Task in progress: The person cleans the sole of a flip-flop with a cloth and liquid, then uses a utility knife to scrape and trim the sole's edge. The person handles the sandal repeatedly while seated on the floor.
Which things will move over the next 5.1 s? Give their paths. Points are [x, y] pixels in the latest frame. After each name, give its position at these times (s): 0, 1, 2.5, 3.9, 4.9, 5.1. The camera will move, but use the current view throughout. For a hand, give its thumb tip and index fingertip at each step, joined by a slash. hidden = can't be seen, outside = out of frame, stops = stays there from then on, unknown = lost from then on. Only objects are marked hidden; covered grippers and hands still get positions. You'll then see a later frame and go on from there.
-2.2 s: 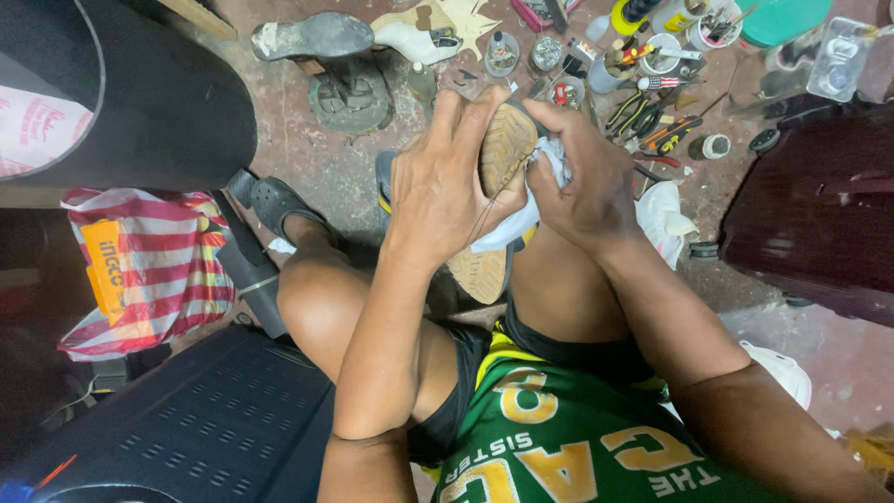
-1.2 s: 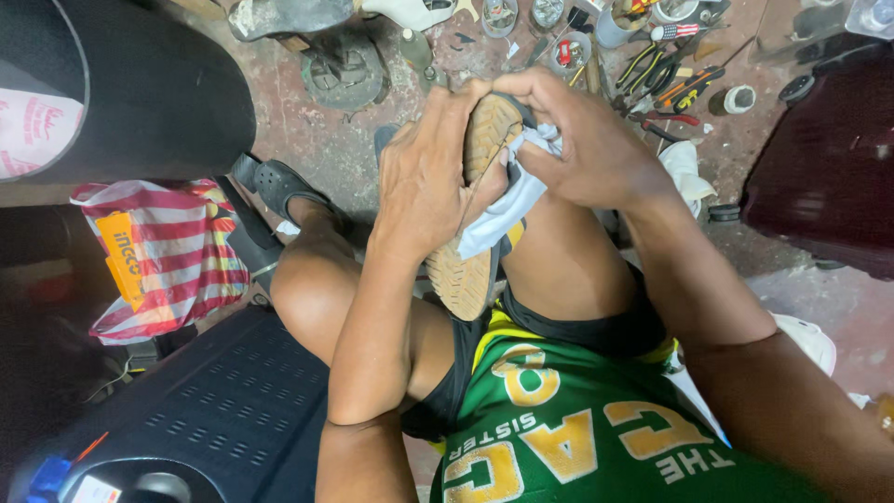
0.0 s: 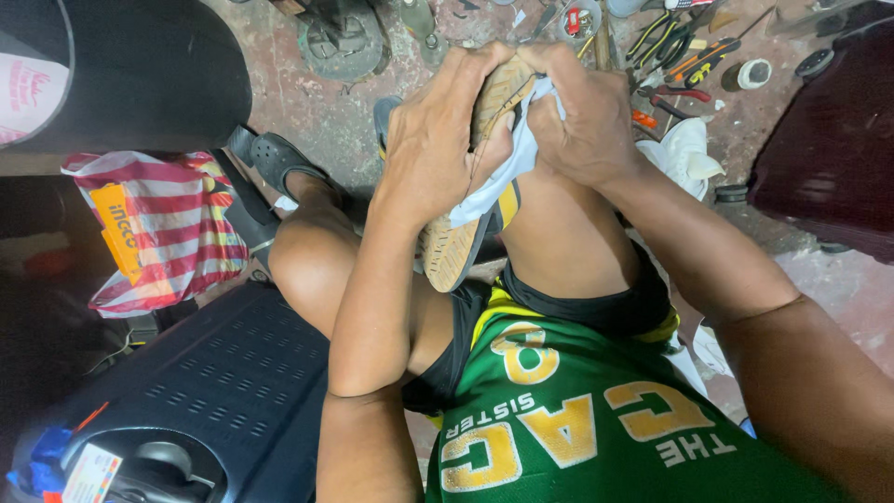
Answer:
black flip-flop with tan sole and yellow strap: [478, 175] [470, 164] [472, 160] [472, 156] [446, 111] [451, 106]
white cleaning cloth: [511, 161] [520, 146] [523, 161] [507, 167] [474, 109] [476, 106]
left hand: [509, 124]/[502, 46] [507, 121]/[487, 49] [506, 116]/[488, 55] [493, 135]/[476, 80] [449, 97]/[417, 43] [449, 95]/[430, 48]
right hand: [540, 92]/[531, 56] [537, 105]/[516, 52] [550, 106]/[578, 89] [519, 124]/[516, 55] [463, 79]/[450, 37] [480, 77]/[455, 44]

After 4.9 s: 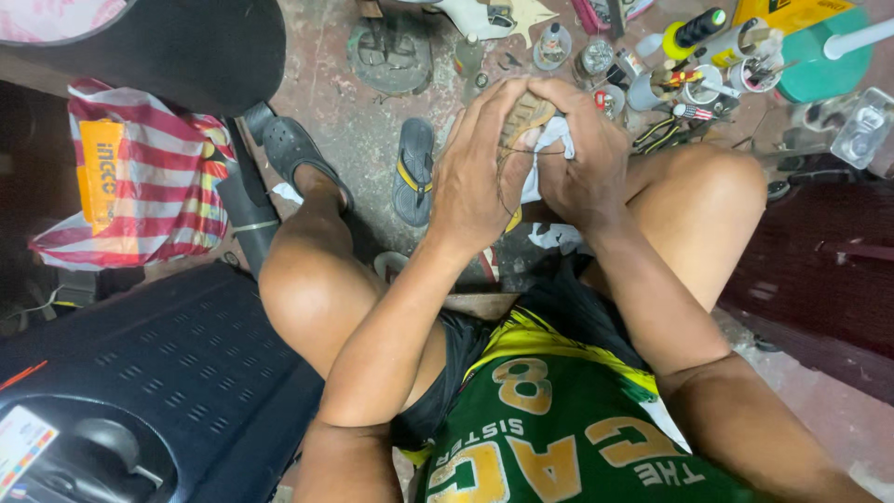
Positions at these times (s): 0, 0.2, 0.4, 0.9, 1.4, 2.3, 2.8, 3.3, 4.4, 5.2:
black flip-flop with tan sole and yellow strap: [520, 147] [521, 143] [522, 146] [534, 152] [525, 131] [495, 80] [446, 74] [468, 82] [476, 96] [488, 113]
white cleaning cloth: [545, 151] [542, 148] [543, 161] [574, 154] [585, 165] [561, 154] [530, 164] [554, 162] [513, 144] [515, 153]
left hand: [528, 136]/[514, 80] [523, 132]/[519, 86] [525, 125]/[528, 92] [553, 162]/[546, 68] [564, 168]/[602, 68] [497, 105]/[526, 119] [478, 110]/[474, 110] [484, 124]/[467, 103] [490, 126]/[461, 98] [472, 113]/[457, 94]
right hand: [542, 122]/[541, 82] [552, 123]/[539, 88] [570, 139]/[549, 94] [587, 137]/[585, 87] [566, 150]/[577, 115] [545, 136]/[543, 99] [541, 144]/[556, 129] [553, 152]/[563, 135] [514, 155]/[518, 113] [493, 173]/[513, 100]

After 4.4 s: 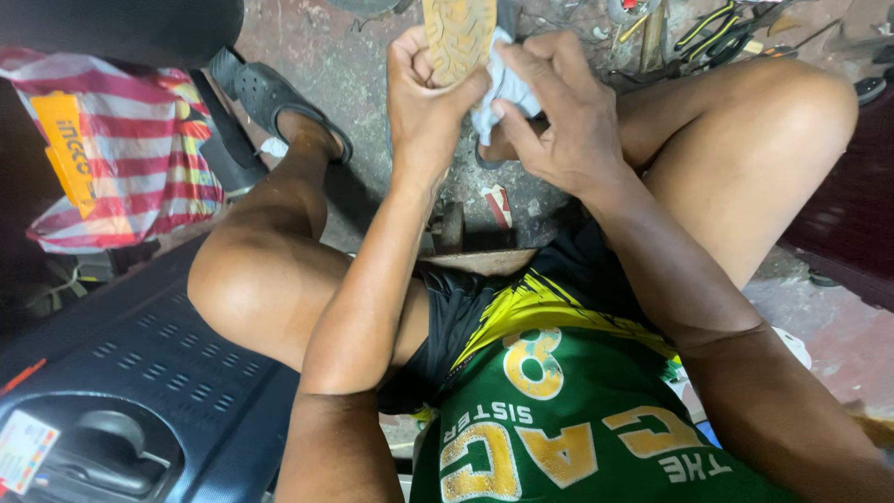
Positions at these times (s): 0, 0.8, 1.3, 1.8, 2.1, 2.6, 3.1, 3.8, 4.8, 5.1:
black flip-flop with tan sole and yellow strap: [460, 31] [476, 52] [483, 70] [484, 68] [488, 75] [491, 80] [485, 69] [506, 70] [517, 130] [508, 86]
white cleaning cloth: [504, 91] [512, 96] [512, 107] [507, 120] [512, 116] [513, 119] [500, 108] [557, 128] [543, 85] [530, 65]
left hand: [478, 68]/[443, 33] [455, 53]/[437, 28] [455, 54]/[445, 36] [460, 64]/[445, 42] [466, 62]/[453, 42] [456, 60]/[428, 37] [460, 79]/[437, 34] [489, 95]/[490, 58] [507, 117]/[493, 111] [496, 102]/[483, 85]
right hand: [506, 103]/[509, 51] [483, 125]/[505, 34] [468, 128]/[501, 70] [477, 128]/[506, 45] [471, 134]/[506, 51] [467, 145]/[499, 81] [486, 115]/[513, 35] [550, 78]/[523, 77] [575, 33]/[574, 25] [528, 86]/[540, 71]

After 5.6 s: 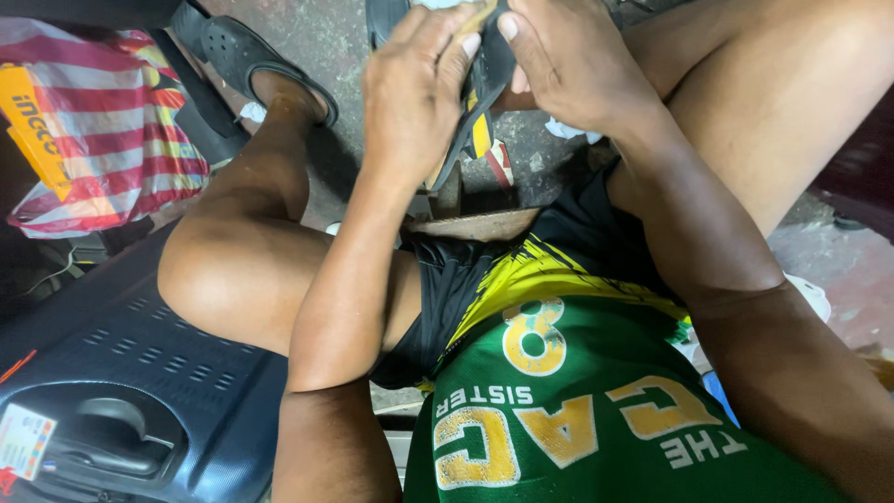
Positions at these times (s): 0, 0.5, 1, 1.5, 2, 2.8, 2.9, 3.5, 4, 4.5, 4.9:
black flip-flop with tan sole and yellow strap: [476, 87] [473, 80] outside outside outside outside outside outside outside outside outside
left hand: [470, 37]/[471, 5] [461, 22]/[454, 12] outside outside outside outside outside outside outside outside outside
right hand: [503, 19]/[507, 29] [501, 18]/[507, 35] outside outside [588, 104]/[596, 107] [617, 183]/[630, 175] [612, 188]/[632, 182] [613, 177]/[629, 179] [621, 174]/[636, 178] [622, 173]/[638, 177] [667, 110]/[671, 113]

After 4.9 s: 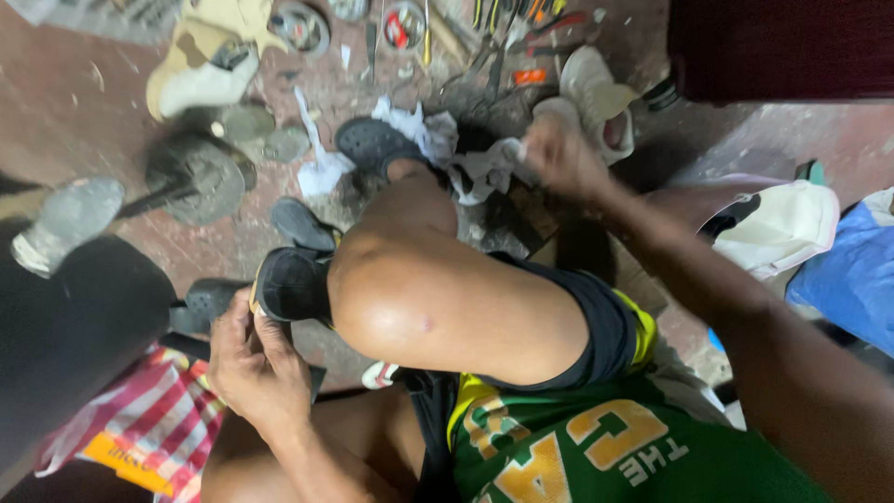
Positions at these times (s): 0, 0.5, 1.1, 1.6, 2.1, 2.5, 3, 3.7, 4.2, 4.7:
black flip-flop with tan sole and yellow strap: [293, 285] [290, 253] [273, 244] [276, 296] [267, 343] [270, 357] [307, 383] [346, 378] [362, 367] [380, 359]
orange and black utility knife: hidden hidden [515, 20] [482, 129] [447, 208] [438, 232] [393, 302] [397, 332] [400, 328] [409, 313]
left hand: [264, 301]/[251, 288] [245, 270]/[243, 264] [229, 269]/[227, 256] [230, 319]/[220, 302] [220, 359]/[200, 343] [222, 367]/[204, 354] [258, 377]/[253, 378] [302, 366]/[303, 358] [330, 346]/[324, 346] [343, 335]/[330, 330]

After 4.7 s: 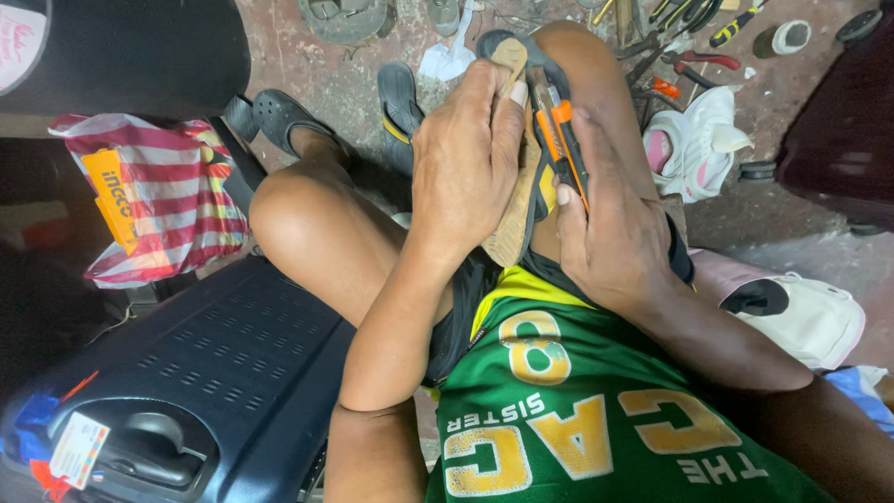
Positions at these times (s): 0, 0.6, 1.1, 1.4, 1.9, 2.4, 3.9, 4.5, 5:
black flip-flop with tan sole and yellow strap: [522, 151] [526, 154] [526, 161] [514, 162] [520, 198] [512, 188] hidden [421, 208] [399, 207]
orange and black utility knife: [560, 140] [563, 138] [568, 64] [530, 70] [545, 78] [556, 83] [567, 83] [561, 78] [525, 110]
left hand: [514, 95]/[504, 84] [515, 81]/[511, 85] [510, 95]/[504, 93] [500, 127]/[465, 110] [469, 138]/[492, 116] [480, 119]/[469, 105] unknown
right hand: [567, 196]/[590, 113] [575, 193]/[592, 102] [529, 123]/[573, 25] [512, 113]/[530, 52] [520, 126]/[517, 57] [521, 110]/[530, 55] [604, 76]/[604, 93] [526, 112]/[547, 93] [506, 153]/[529, 115]

